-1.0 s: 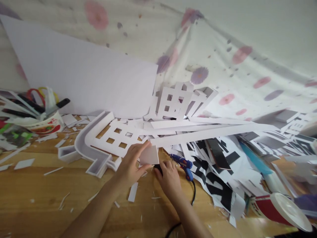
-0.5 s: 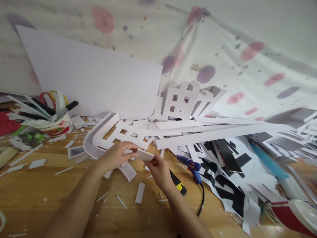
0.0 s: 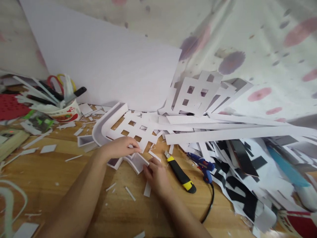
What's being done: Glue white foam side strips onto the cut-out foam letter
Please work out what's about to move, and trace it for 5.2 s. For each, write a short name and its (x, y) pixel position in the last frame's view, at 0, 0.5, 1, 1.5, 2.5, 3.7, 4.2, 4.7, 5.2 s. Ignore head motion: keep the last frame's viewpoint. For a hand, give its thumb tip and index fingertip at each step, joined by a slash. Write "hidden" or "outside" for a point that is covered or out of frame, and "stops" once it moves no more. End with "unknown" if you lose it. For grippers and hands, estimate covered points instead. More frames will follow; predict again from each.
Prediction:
small white foam piece: (142, 159) (141, 160) (141, 160) (141, 160) (141, 161) (144, 125) stops
blue hot glue gun: (202, 163) (202, 163) (202, 163) (202, 163) (203, 163) (175, 140) (166, 145) (165, 146) (161, 148)
right hand: (145, 165)/(145, 173) (147, 170)/(141, 162) (146, 167)/(142, 172) (146, 168)/(141, 171) (203, 173)/(210, 169) (166, 142)/(168, 143) (160, 146)/(165, 149) (159, 147)/(164, 150) (156, 149)/(160, 151)

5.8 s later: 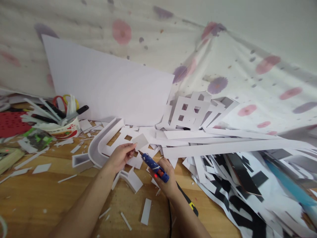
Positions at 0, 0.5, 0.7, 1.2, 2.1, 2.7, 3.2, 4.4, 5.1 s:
small white foam piece: (141, 142) (143, 144) (145, 149) (144, 151) (145, 153) (146, 154) (146, 154) (144, 178) (144, 173)
blue hot glue gun: (155, 167) (166, 164) (178, 161) (172, 164) (176, 160) (178, 158) (189, 167) (195, 176) (195, 176)
left hand: (139, 145)/(135, 148) (140, 146)/(137, 149) (142, 148)/(141, 150) (142, 149)/(142, 150) (142, 149)/(143, 150) (143, 150)/(143, 150) (142, 151)/(143, 149) (147, 171)/(148, 177) (138, 155)/(135, 159)
right hand: (151, 170)/(156, 172) (159, 169)/(162, 169) (173, 167)/(173, 167) (168, 171)/(171, 170) (170, 166)/(170, 164) (172, 162)/(170, 159) (184, 170)/(183, 169) (151, 180)/(151, 184) (151, 180)/(152, 187)

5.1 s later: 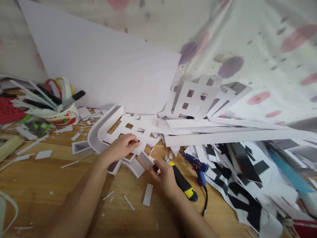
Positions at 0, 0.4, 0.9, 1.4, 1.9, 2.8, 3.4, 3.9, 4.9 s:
small white foam piece: (146, 161) (141, 163) (139, 163) (140, 163) (141, 164) (141, 165) (140, 164) (139, 163) (131, 174)
left hand: (140, 143)/(136, 147) (140, 146)/(136, 150) (141, 146)/(135, 151) (138, 148)/(134, 153) (139, 154)/(138, 156) (139, 155)/(138, 157) (138, 155)/(137, 157) (132, 159)/(132, 156) (125, 167)/(128, 161)
right hand: (153, 167)/(154, 173) (148, 170)/(148, 176) (147, 171)/(147, 176) (147, 171)/(146, 176) (148, 170)/(145, 169) (145, 171)/(145, 176) (145, 171)/(145, 176) (144, 174)/(143, 168) (134, 181)/(132, 170)

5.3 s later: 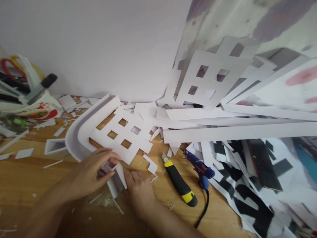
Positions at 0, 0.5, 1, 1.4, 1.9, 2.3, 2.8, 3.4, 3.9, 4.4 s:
left hand: (113, 169)/(117, 162) (114, 169)/(116, 163) (114, 168)/(116, 164) (112, 168)/(116, 164) (114, 168)/(115, 165) (120, 164)/(119, 162) (122, 164)/(124, 163) (121, 164)/(123, 164) stops
right hand: (125, 181)/(124, 171) (126, 182)/(124, 171) (127, 181)/(124, 174) (126, 180)/(123, 172) (127, 181)/(124, 172) (126, 179)/(123, 170) (128, 182)/(124, 171) (129, 184)/(125, 185) (129, 185)/(125, 186) (129, 189)/(128, 184)

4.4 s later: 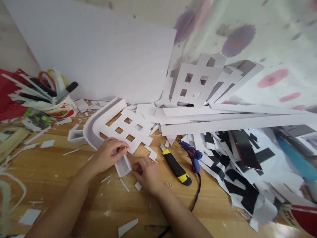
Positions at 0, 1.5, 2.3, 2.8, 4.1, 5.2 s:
left hand: (127, 149)/(128, 150) (127, 148)/(129, 147) (123, 145)/(122, 150) (123, 144)/(125, 140) (125, 145)/(127, 141) (126, 144)/(127, 140)
right hand: (134, 172)/(133, 167) (130, 169)/(126, 163) (151, 155)/(151, 159) (161, 145)/(162, 148) (133, 175)/(121, 176) (154, 147)/(151, 139)

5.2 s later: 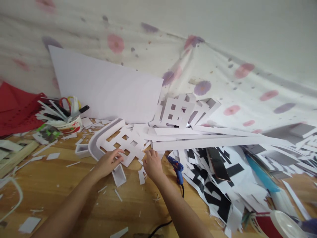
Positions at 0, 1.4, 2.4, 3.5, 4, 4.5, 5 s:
small white foam piece: (122, 173) (122, 173) (122, 173) (142, 165) (125, 171) hidden hidden
cut-out foam letter with side walls: (114, 145) (114, 145) (114, 145) (119, 146) (113, 147) (109, 143) (108, 143)
long white foam strip: (191, 143) (203, 164) (148, 143) (152, 144) (122, 143) (116, 150) (115, 149)
left hand: (123, 156)/(124, 153) (124, 157)/(124, 154) (114, 155)/(114, 150) (126, 171)/(124, 154) (106, 166)/(109, 154) (114, 164)/(111, 156) (113, 165)/(112, 155)
right hand: (146, 160)/(144, 153) (214, 173)/(204, 170) (145, 160)/(147, 158) (142, 149)/(143, 148) (117, 155)/(117, 154) (116, 160)/(118, 159) (117, 161)/(118, 159)

